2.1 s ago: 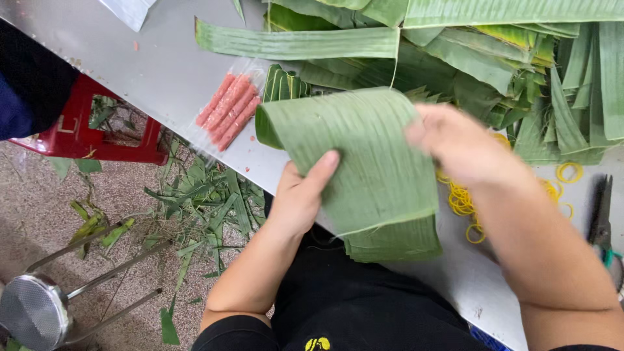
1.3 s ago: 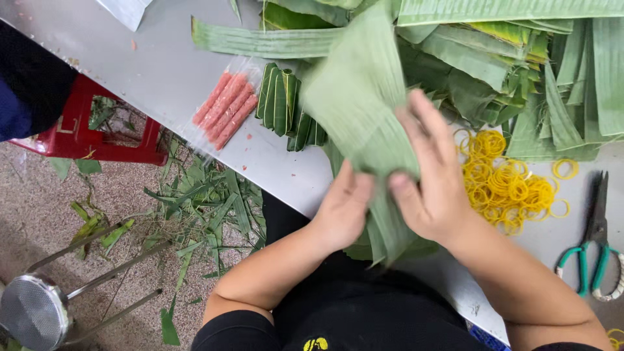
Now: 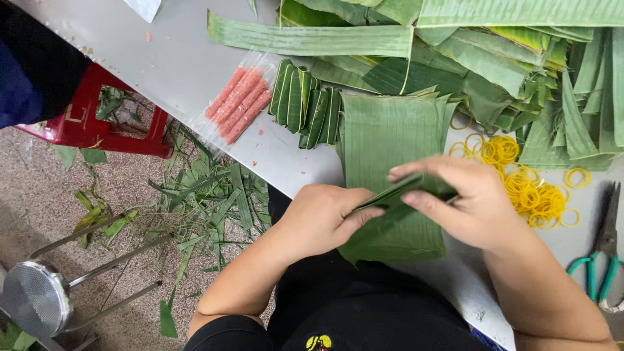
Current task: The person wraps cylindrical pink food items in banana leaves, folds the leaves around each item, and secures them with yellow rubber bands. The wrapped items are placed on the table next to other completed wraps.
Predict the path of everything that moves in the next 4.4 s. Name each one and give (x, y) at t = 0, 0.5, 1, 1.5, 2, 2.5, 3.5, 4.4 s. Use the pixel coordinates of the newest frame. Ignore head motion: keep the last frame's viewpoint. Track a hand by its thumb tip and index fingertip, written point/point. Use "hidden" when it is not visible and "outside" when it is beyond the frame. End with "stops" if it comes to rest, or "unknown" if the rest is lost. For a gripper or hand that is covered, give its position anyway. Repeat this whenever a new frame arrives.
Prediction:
banana leaf piece, inner wrapper: (402, 193) (389, 175) (392, 176) (391, 177) (392, 175) (388, 172) (384, 144) (378, 185)
pink meat stick in plastic: (237, 96) (242, 90) (245, 92) (229, 109) (392, 199) (391, 197) hidden hidden
left hand: (375, 214)/(370, 204) (242, 98)/(232, 81) (250, 101)/(241, 94) (246, 118)/(241, 117) (360, 200)/(365, 196) (376, 229)/(375, 199) (379, 178)/(380, 161) (372, 214)/(384, 202)
right hand: (416, 206)/(411, 188) (393, 218)/(375, 201) (383, 230)/(373, 199) (380, 238)/(378, 195) (427, 202)/(429, 211) (410, 230)/(404, 200) (400, 175)/(399, 155) (402, 234)/(396, 185)

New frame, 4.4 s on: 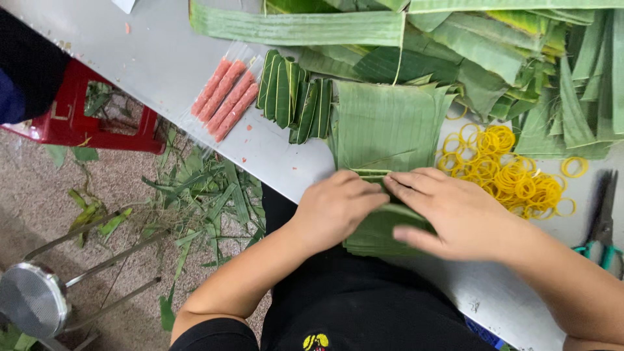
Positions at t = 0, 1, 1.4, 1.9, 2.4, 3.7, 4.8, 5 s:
banana leaf, outer wrapper: (385, 161) (385, 149) (387, 133) (393, 149) (373, 175) (393, 229) (400, 217) (396, 198)
left hand: (368, 209)/(380, 197) (377, 168)/(376, 151) (376, 148)/(374, 125) (389, 166)/(384, 125) (385, 188)/(384, 155) (377, 219)/(406, 224) (399, 243)/(393, 171) (400, 234)/(387, 162)
right hand: (399, 229)/(392, 179) (391, 183)/(388, 159) (397, 155)/(395, 133) (415, 168)/(417, 117) (395, 211)/(389, 174) (390, 231)/(391, 215) (404, 185)/(390, 172) (438, 133)/(434, 124)

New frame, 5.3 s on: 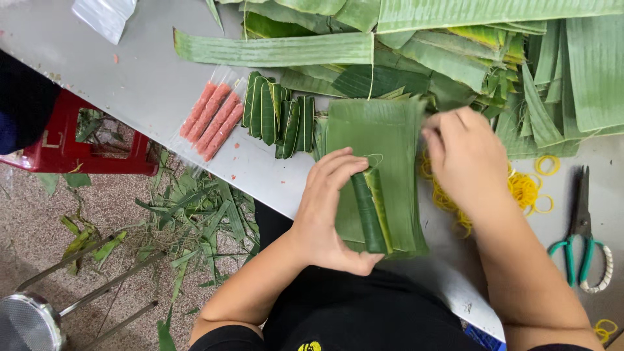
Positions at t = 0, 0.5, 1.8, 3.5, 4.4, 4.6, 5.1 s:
banana leaf, outer wrapper: (371, 210) (380, 232) (361, 182) (250, 107) stops
yellow rubber band: hidden (400, 187) (370, 189) hidden hidden hidden hidden
banana leaf piece, inner wrapper: hidden hidden hidden (318, 84) (270, 129) (340, 152) (282, 166)
left hand: (375, 248)/(357, 166) (371, 267)/(375, 183) (378, 216)/(350, 139) (252, 140)/(255, 112) (258, 128)/(272, 110) (330, 156)/(355, 128) (235, 144)/(237, 130)
right hand: (427, 133)/(433, 129) (403, 198)/(392, 195) (378, 214)/(357, 192) (366, 168)/(346, 154) (566, 160)/(516, 176) (410, 182)/(412, 152) (399, 210)/(385, 211)

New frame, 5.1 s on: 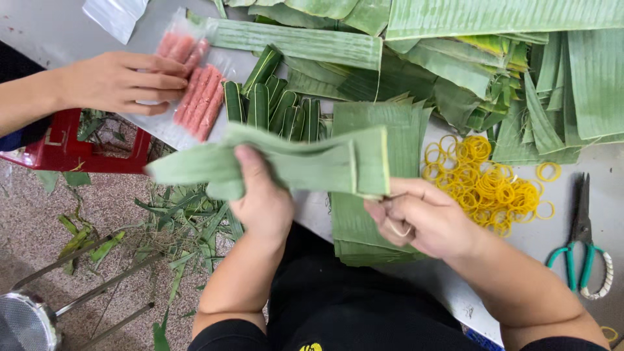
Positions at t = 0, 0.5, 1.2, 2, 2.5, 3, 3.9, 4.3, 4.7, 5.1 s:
banana leaf piece, inner wrapper: (283, 164) (89, 196) (284, 57) (47, 172) (372, 188) (390, 221) (416, 142) (368, 169) (370, 173) (373, 174)
large pale banana leaf sheet: (505, 16) (505, 16) (496, 15) (426, 1) (364, 17) stops
pink meat stick in plastic: (204, 103) (204, 103) (204, 103) (204, 103) (204, 103) (204, 103) (204, 94) (203, 92) (203, 99) (349, 181)
left hand: (236, 142)/(237, 128) outside (256, 45)/(294, 16) (96, 192)/(113, 171) (335, 138)/(368, 146) (385, 233)/(378, 223) (218, 116)/(207, 112) (209, 109)/(198, 107) (206, 116)/(194, 107) (336, 184)/(348, 173)
right hand: (398, 209)/(384, 210) (355, 236)/(344, 198) (379, 52)/(368, 76) outside/(335, 25) (370, 226)/(344, 182) (402, 187)/(422, 191) (412, 206)/(402, 185) (374, 220)/(350, 199) (361, 233)/(353, 197) (394, 204)/(384, 192)

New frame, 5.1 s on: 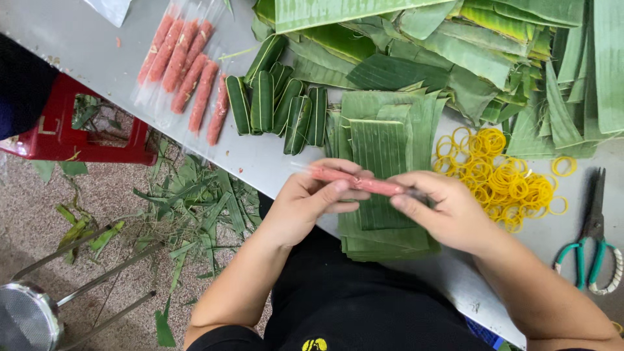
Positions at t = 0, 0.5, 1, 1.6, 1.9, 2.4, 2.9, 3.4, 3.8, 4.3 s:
banana leaf piece, inner wrapper: (380, 171) (380, 171) (381, 171) (380, 170) (383, 157) (379, 154) (377, 145) hidden hidden hidden
pink meat stick in plastic: (357, 181) (386, 195) (389, 194) hidden hidden hidden hidden hidden hidden hidden
left hand: (342, 183)/(354, 172) (365, 201)/(356, 200) (379, 212)/(376, 196) (374, 205)/(374, 186) (376, 195)/(382, 176) (370, 188)/(379, 168) (370, 237)/(376, 215) (373, 187)/(371, 178) (376, 204)/(376, 187) (373, 180)/(375, 160)
right hand: (400, 203)/(390, 190) (409, 200)/(422, 201) (403, 213)/(392, 196) (393, 202)/(392, 182) (396, 190)/(393, 168) (395, 190)/(389, 165) (398, 168)/(390, 144) (402, 195)/(401, 171) (388, 208)/(389, 181) (390, 181)/(388, 156)

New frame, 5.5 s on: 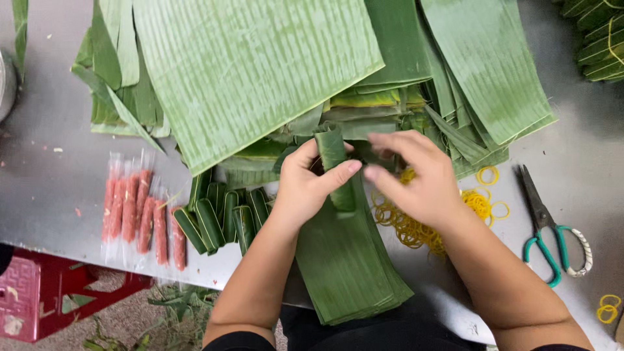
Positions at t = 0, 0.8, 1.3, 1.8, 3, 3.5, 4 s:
banana leaf, outer wrapper: (336, 173) (372, 191) (377, 206) hidden (331, 166) (345, 200) (298, 258)
yellow rubber band: hidden hidden hidden hidden hidden (374, 192) (320, 260)
left hand: (356, 171)/(349, 152) (377, 231)/(360, 158) (370, 212)/(379, 181) (360, 213)/(376, 175) (344, 216)/(316, 129) (338, 246)/(350, 151) (328, 288)/(285, 223)
right hand: (365, 181)/(365, 144) (386, 217)/(372, 175) (373, 216)/(360, 196) (349, 220)/(348, 191) (393, 191)/(388, 177) (384, 192)/(390, 183) (332, 286)/(331, 272)

